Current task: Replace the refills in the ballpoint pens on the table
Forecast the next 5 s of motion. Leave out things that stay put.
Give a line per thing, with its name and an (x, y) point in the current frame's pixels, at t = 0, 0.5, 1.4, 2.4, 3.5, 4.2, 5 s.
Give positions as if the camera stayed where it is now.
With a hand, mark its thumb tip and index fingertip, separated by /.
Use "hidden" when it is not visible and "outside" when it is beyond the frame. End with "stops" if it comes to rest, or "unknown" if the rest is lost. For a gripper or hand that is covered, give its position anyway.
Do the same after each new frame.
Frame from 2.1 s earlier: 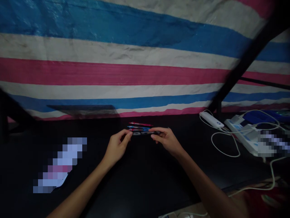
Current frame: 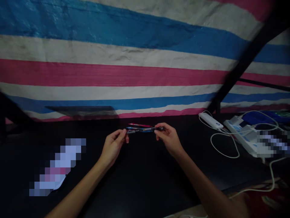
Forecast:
black ballpoint pen with grey grip: (144, 130) (147, 127) (145, 134) (143, 134) (143, 136) (143, 137) (147, 141)
left hand: (127, 131)/(129, 136) (126, 131)/(125, 129) (133, 137)/(133, 133) (132, 136)/(132, 132) (131, 135)/(131, 136) (133, 137)/(132, 137) (132, 145)/(139, 143)
right hand: (155, 132)/(155, 128) (163, 126)/(163, 123) (153, 131)/(154, 139) (153, 131)/(152, 133) (151, 137)/(149, 137) (150, 135)/(152, 140) (153, 135)/(160, 145)

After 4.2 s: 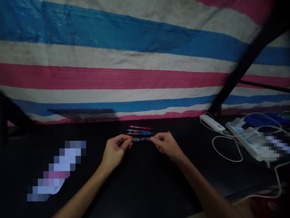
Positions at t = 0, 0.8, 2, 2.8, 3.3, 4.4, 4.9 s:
black ballpoint pen with grey grip: (144, 139) (148, 144) (151, 141) (150, 142) (163, 143) (170, 142) (172, 141)
left hand: (134, 139)/(133, 140) (133, 148)/(140, 146) (142, 147)/(143, 155) (147, 150)/(144, 157) (150, 154)/(152, 153) (141, 148)/(142, 150) (138, 144)/(139, 133)
right hand: (151, 137)/(153, 143) (154, 138)/(161, 148) (155, 132)/(159, 145) (155, 133)/(154, 137) (174, 124)/(170, 135) (180, 126)/(179, 131) (184, 123)/(179, 129)

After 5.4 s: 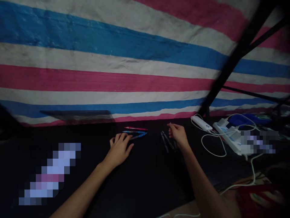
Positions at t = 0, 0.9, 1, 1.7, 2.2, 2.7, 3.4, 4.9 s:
red ballpoint pen with blue grip: (135, 137) (135, 139) (134, 139) (137, 139) (140, 133) (136, 141) (140, 137) (139, 143)
left hand: (132, 144)/(133, 137) (130, 141)/(132, 140) (130, 141)/(132, 141) (131, 141)/(133, 140) (133, 140)/(132, 139) (138, 146)/(139, 147) (132, 140)/(131, 137) (130, 145)/(129, 150)
right hand: (170, 124)/(168, 126) (163, 136)/(166, 132) (162, 138)/(166, 132) (162, 135)/(165, 131) (145, 142)/(142, 139) (141, 147)/(136, 144) (150, 138)/(149, 133) (146, 140)/(148, 148)

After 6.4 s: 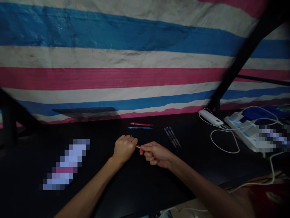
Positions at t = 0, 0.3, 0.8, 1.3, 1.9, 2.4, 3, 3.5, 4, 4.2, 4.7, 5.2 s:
red ballpoint pen with blue grip: (139, 147) (138, 146) (137, 146) (144, 135) (144, 135) (144, 133) (144, 134) (145, 134) (145, 133) (144, 133) (145, 129) (147, 127)
left hand: (133, 140)/(133, 146) (133, 141)/(133, 146) (134, 143)/(134, 147) (135, 138)/(137, 133) (134, 137)/(135, 138) (135, 136)/(134, 133) (135, 136)/(133, 133) (136, 136)/(134, 134) (136, 136)/(135, 135) (135, 135)/(134, 135) (133, 134)/(132, 132) (130, 132)/(129, 129)
right hand: (141, 147)/(143, 154) (140, 147)/(143, 155) (140, 150)/(142, 153) (149, 138)/(147, 136) (151, 136)/(148, 135) (152, 134)/(151, 130) (152, 133)/(151, 136) (151, 136)/(152, 133) (152, 135)/(154, 133) (152, 136)/(153, 132) (156, 131)/(157, 127) (162, 125)/(162, 123)

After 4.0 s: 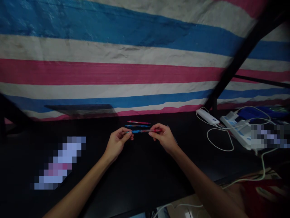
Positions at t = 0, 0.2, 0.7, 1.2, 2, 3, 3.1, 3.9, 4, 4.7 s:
red ballpoint pen with blue grip: (142, 131) (142, 130) (143, 127) (145, 125) (142, 128) (142, 134) stops
left hand: (133, 134)/(132, 133) (132, 133)/(132, 133) (130, 131)/(129, 130) (127, 130)/(126, 127) (131, 132)/(130, 129) (133, 135)/(132, 132) (133, 135)/(132, 133) (130, 134)/(130, 131) stops
right hand: (150, 133)/(152, 131) (150, 134)/(151, 130) (154, 129)/(155, 125) (160, 123)/(160, 121) (153, 129)/(153, 126) (150, 129)/(151, 140) (151, 128)/(151, 140) (151, 132)/(151, 135) (152, 130)/(152, 137) (152, 128)/(151, 137)

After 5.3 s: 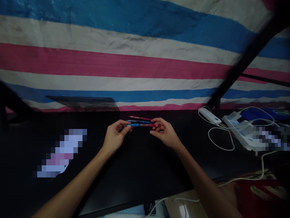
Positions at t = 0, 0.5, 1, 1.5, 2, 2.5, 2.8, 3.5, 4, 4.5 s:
red ballpoint pen with blue grip: (142, 125) (142, 125) (141, 126) (141, 127) (145, 128) (147, 131) (147, 132) (149, 132) (149, 131) (153, 119)
left hand: (132, 127)/(131, 124) (132, 126)/(131, 124) (130, 125)/(130, 126) (133, 127)/(133, 125) (135, 130)/(137, 128) (142, 137)/(141, 145) (142, 137)/(139, 144) (144, 139)/(142, 144) (145, 136)/(143, 144) (138, 129)/(139, 134)
right hand: (151, 131)/(151, 124) (152, 129)/(152, 125) (151, 130)/(149, 124) (150, 129)/(150, 133) (154, 125)/(155, 134) (153, 127)/(152, 132) (153, 125)/(153, 133) (154, 124)/(156, 133) (155, 124)/(153, 128) (167, 101)/(159, 110)

